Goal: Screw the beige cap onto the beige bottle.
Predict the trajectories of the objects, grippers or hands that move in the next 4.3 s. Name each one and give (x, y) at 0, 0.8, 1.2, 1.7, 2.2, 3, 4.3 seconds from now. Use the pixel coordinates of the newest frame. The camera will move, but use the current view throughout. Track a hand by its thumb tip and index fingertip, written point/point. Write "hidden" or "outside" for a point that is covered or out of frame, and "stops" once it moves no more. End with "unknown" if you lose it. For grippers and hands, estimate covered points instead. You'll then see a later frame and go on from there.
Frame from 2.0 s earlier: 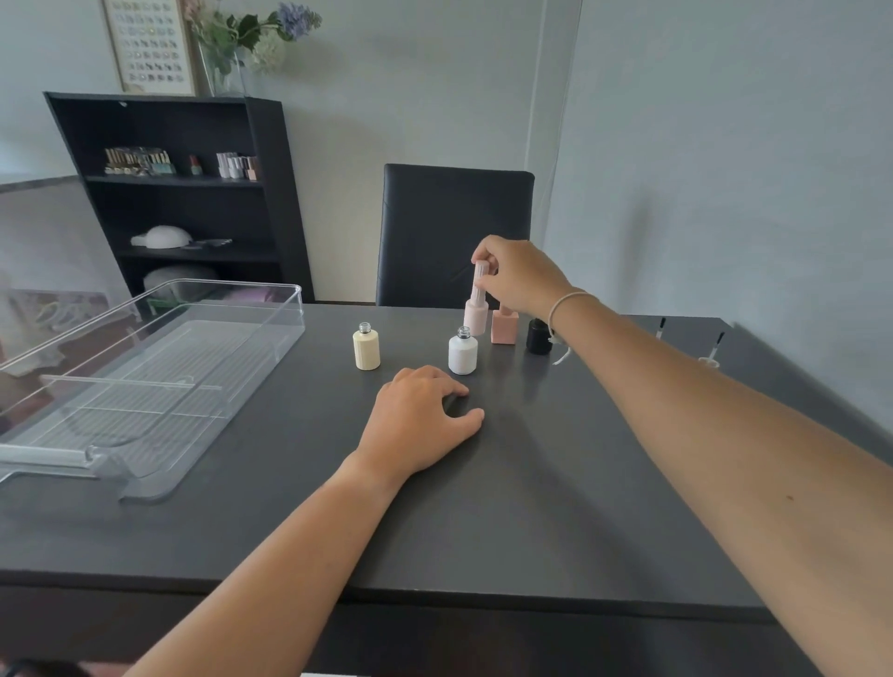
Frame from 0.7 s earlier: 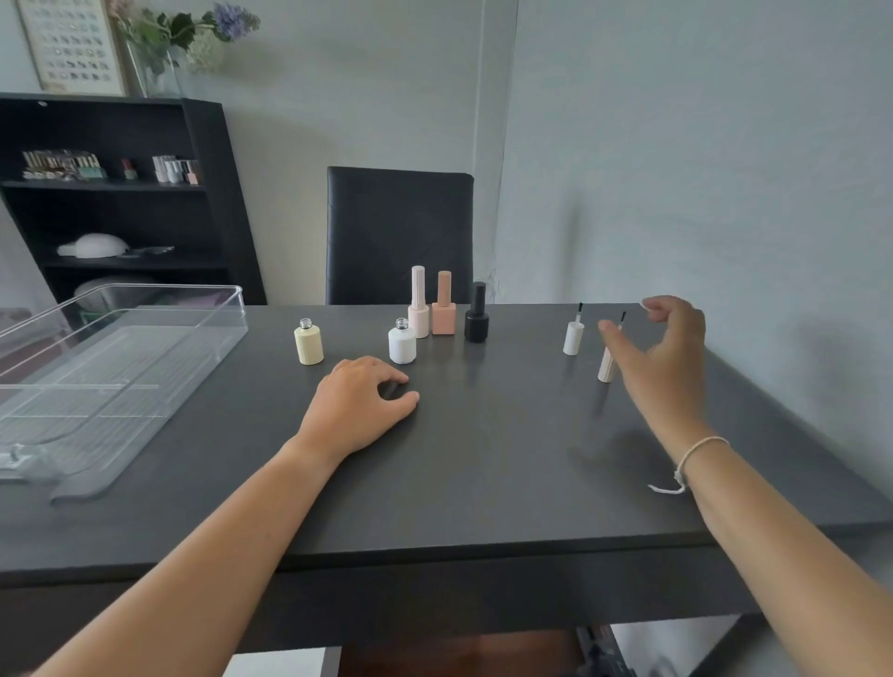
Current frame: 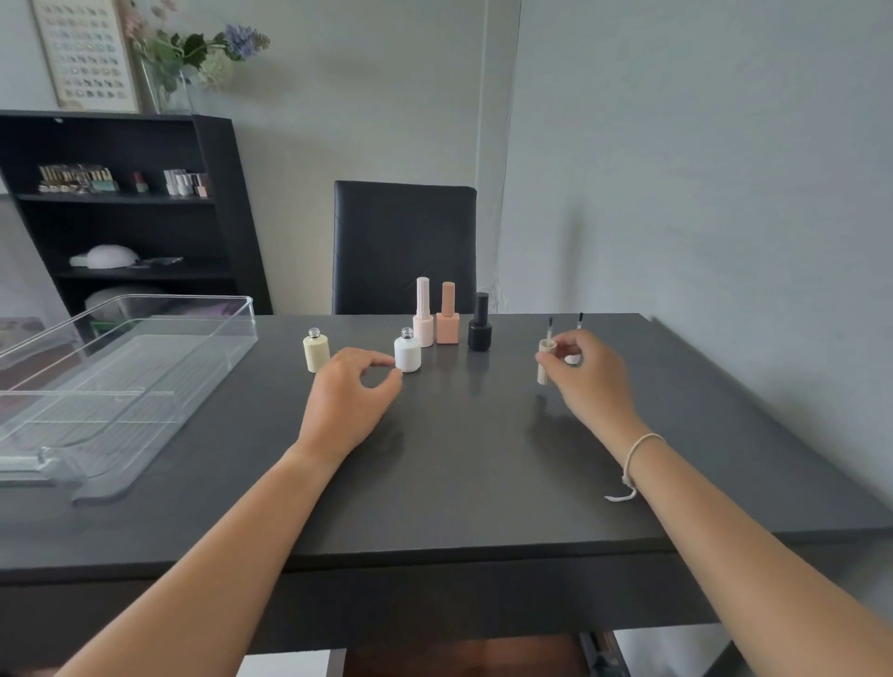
beige nail polish bottle: (315, 352) (324, 355) (356, 348) (382, 364) (386, 364) (398, 374) (399, 377)
beige brush cap: (544, 360) (426, 363) (432, 365) (472, 345) (464, 352) (445, 366) (443, 365)
left hand: (395, 370)/(396, 363) (324, 354)/(313, 336) (363, 351)/(354, 338) (396, 377)/(395, 350) (399, 376)/(400, 350) (411, 387)/(415, 362) (412, 387)/(415, 362)
right hand: (541, 349)/(547, 351) (422, 357)/(429, 354) (428, 355)/(434, 352) (450, 338)/(455, 341) (444, 349)/(449, 353) (433, 363)/(438, 369) (443, 366)/(450, 366)

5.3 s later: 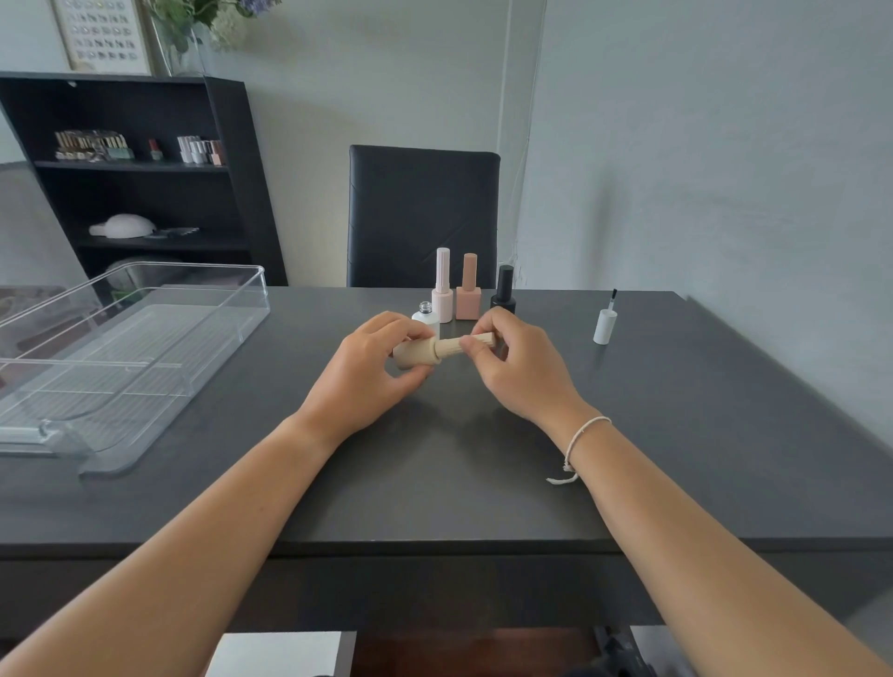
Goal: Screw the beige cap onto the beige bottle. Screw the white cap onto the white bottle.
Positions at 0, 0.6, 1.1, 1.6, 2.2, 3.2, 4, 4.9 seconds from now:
beige nail polish bottle: (414, 353) (417, 355) (440, 352) (419, 283) (415, 298) (424, 301) stops
beige brush cap: (465, 345) (464, 340) (478, 325) (429, 241) (416, 263) (422, 270) stops
white brush cap: (604, 327) (604, 327) (604, 327) (604, 327) (604, 327) (604, 327) (576, 327) (512, 333)
left hand: (431, 365)/(436, 338) (433, 365)/(436, 339) (411, 344)/(406, 329) (395, 364)/(391, 355) (397, 361)/(394, 352) (396, 362)/(394, 354) (395, 364)/(395, 357) (440, 335)/(427, 316)
right hand: (462, 337)/(475, 348) (461, 333)/(472, 340) (476, 314)/(486, 328) (424, 222)/(428, 232) (418, 247)/(412, 243) (577, 267)/(591, 244) (574, 323)/(579, 321) (504, 331)/(513, 329)

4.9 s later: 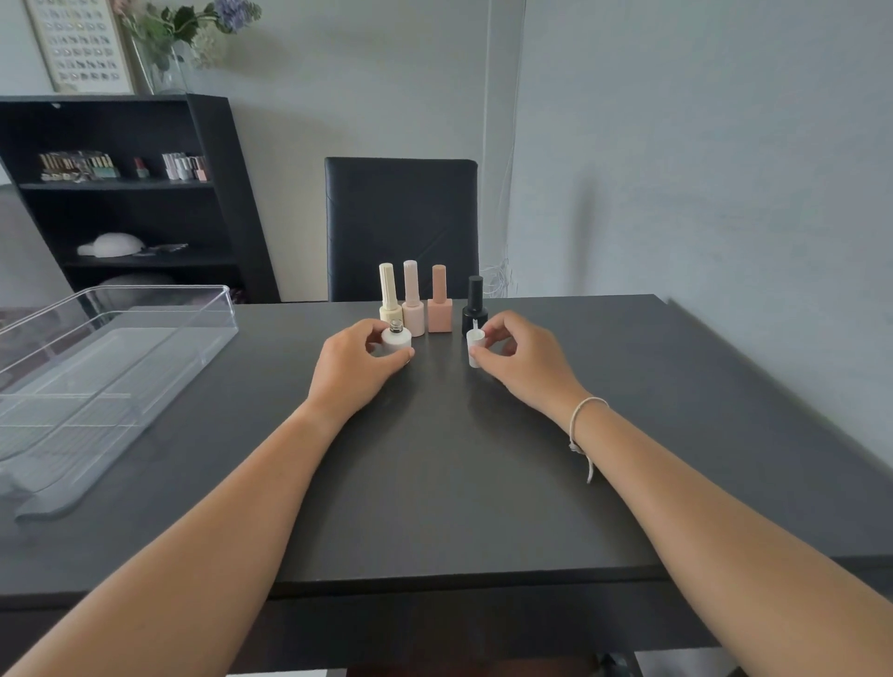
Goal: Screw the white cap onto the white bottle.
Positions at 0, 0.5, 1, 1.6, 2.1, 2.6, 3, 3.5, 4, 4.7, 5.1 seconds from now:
white nail polish bottle: (396, 341) (413, 348) (416, 352) (428, 360) stops
white brush cap: (476, 348) (493, 329) (492, 330) (470, 348) (466, 353) (471, 349) stops
left hand: (408, 350)/(394, 331) (428, 363)/(416, 330) (431, 367)/(419, 337) (443, 378)/(436, 347) (443, 379)/(438, 348) stops
right hand: (471, 345)/(480, 342) (486, 328)/(477, 323) (486, 332)/(482, 329) (465, 351)/(460, 343) (464, 332)/(476, 369) (468, 360)/(467, 348) (470, 352)/(466, 344) (467, 336)/(489, 369) (471, 330)/(491, 366) (473, 344)/(485, 355) (475, 351)/(479, 347)

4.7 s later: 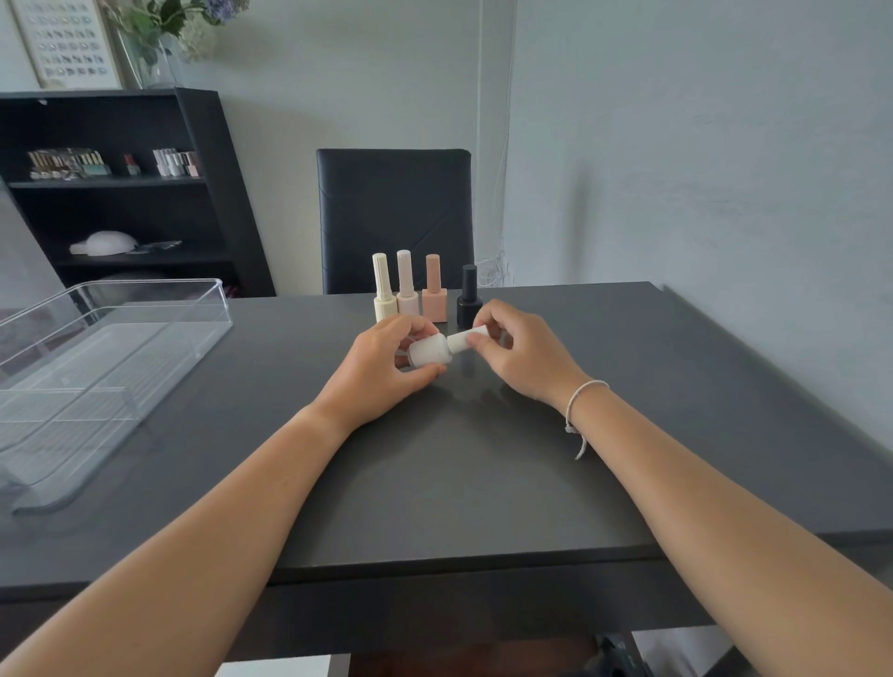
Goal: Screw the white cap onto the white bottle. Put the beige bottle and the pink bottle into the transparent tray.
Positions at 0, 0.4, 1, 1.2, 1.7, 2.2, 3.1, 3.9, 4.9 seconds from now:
pale pink round nail polish bottle: (407, 299) (407, 299) (407, 299) (407, 299) (407, 299) (407, 299) (407, 299) (407, 299) (339, 278)
beige nail polish bottle: (385, 309) (385, 309) (385, 309) (385, 309) (385, 309) (385, 309) (385, 309) (385, 309) (290, 268)
beige brush cap: (381, 274) (381, 274) (381, 274) (381, 274) (381, 274) (381, 274) (381, 274) (381, 274) (294, 234)
white nail polish bottle: (427, 350) (428, 351) (431, 353) (428, 352) (431, 352) (489, 333) (501, 317) stops
white brush cap: (466, 338) (467, 337) (466, 344) (467, 338) (467, 339) (504, 298) (503, 286) hidden (507, 284)
left hand: (440, 367)/(438, 336) (442, 367)/(438, 335) (444, 370)/(441, 339) (441, 368)/(438, 337) (443, 369)/(440, 339) (445, 367)/(438, 337) (444, 374)/(441, 364) (382, 267)/(381, 247) (287, 211)/(283, 214)
right hand: (468, 330)/(480, 341) (469, 337)/(474, 333) (467, 321)/(486, 359) (464, 339)/(475, 339) (465, 336)/(477, 345) (500, 289)/(507, 300) (503, 277)/(503, 275) (409, 257)/(405, 242) (336, 218)/(340, 222)

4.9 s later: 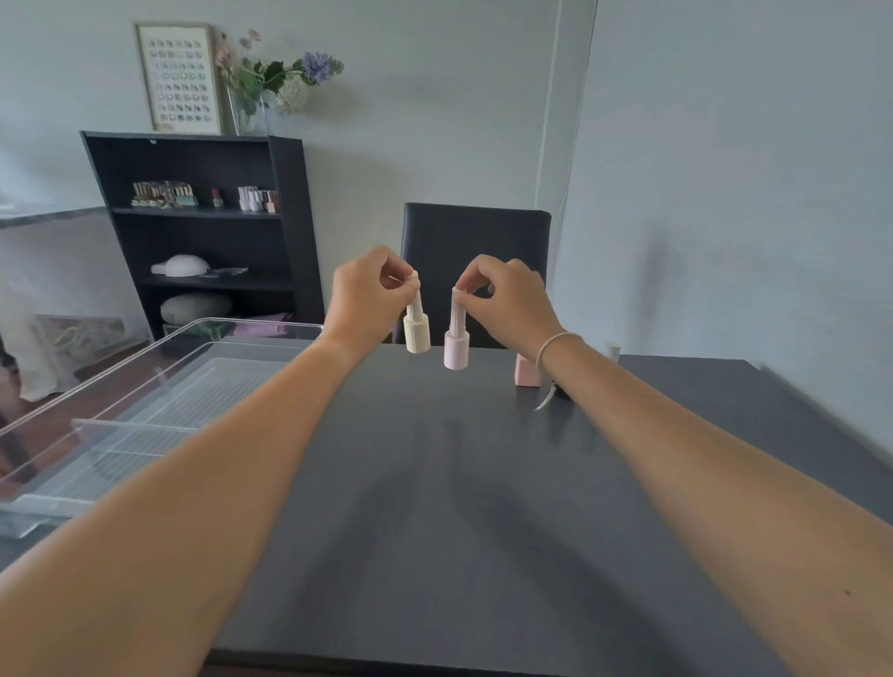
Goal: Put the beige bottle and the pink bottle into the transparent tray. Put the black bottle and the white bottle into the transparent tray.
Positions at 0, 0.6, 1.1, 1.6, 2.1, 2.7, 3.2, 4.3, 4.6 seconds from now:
pale pink round nail polish bottle: (456, 343) (280, 319) (291, 349) (305, 355) stops
beige nail polish bottle: (417, 332) (231, 321) (256, 346) (281, 357) (286, 356) stops
beige brush cap: (414, 296) (229, 279) (252, 312) (277, 324) (284, 323) stops
white nail polish bottle: (599, 388) (599, 388) (599, 388) (599, 388) (599, 388) (599, 388) (599, 388) (598, 391) (567, 375)
white brush cap: (613, 353) (613, 353) (613, 353) (613, 353) (613, 353) (613, 353) (613, 353) (602, 358) (570, 339)
black nail polish bottle: (565, 375) (565, 375) (565, 375) (565, 375) (565, 375) (565, 375) (565, 375) (563, 377) (528, 354)
left hand: (411, 274)/(408, 277) (222, 252)/(220, 254) (249, 289)/(245, 291) (273, 305)/(268, 306) (280, 302)/(279, 299) (380, 266)/(385, 256) (561, 331)/(566, 312) (567, 348)/(575, 333) (530, 326)/(535, 306)
right hand: (456, 284)/(458, 288) (281, 249)/(288, 256) (284, 295)/(291, 299) (295, 304)/(300, 306) (301, 307)/(303, 299) (447, 277)/(445, 261) (621, 331)/(617, 315) (598, 355)/(604, 346) (568, 336)/(573, 329)

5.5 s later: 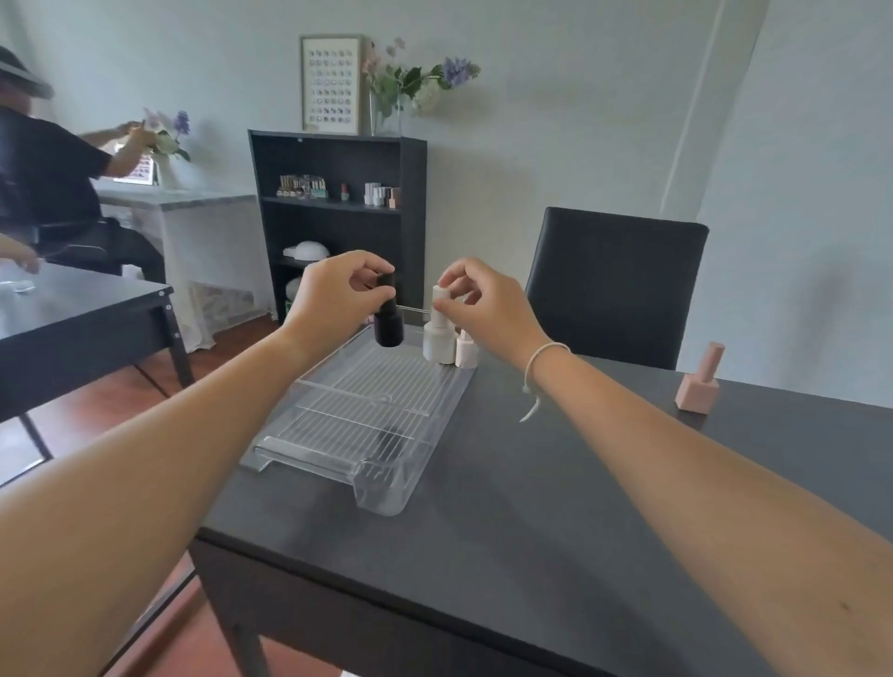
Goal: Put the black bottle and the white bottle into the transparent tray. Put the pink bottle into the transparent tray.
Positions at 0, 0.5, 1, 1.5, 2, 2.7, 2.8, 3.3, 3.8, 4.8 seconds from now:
white nail polish bottle: (438, 342) (413, 342) (425, 341) stops
white brush cap: (440, 306) (414, 313) (423, 313) stops
black nail polish bottle: (388, 321) (382, 329) (396, 334) (405, 335) stops
salmon pink square nail polish bottle: (698, 391) (698, 391) (698, 391) (698, 391) (698, 391) (698, 391) (698, 391) (698, 391) (692, 394) (400, 309)
left hand: (388, 289)/(392, 270) (384, 304)/(387, 290) (396, 309)/(399, 296) (403, 308)/(408, 295) (407, 289)/(412, 277) (641, 319)/(649, 305) (678, 335)/(683, 317) (719, 363)/(727, 340) (704, 355)/(718, 347) (402, 261)/(408, 247)
right hand: (436, 293)/(441, 287) (407, 300)/(407, 297) (416, 297)/(414, 294) (422, 292)/(419, 291) (460, 284)/(455, 273) (737, 414)/(731, 398) (748, 424)/(746, 405) (736, 433)/(737, 427) (735, 432)/(735, 426) (442, 391)/(438, 359)

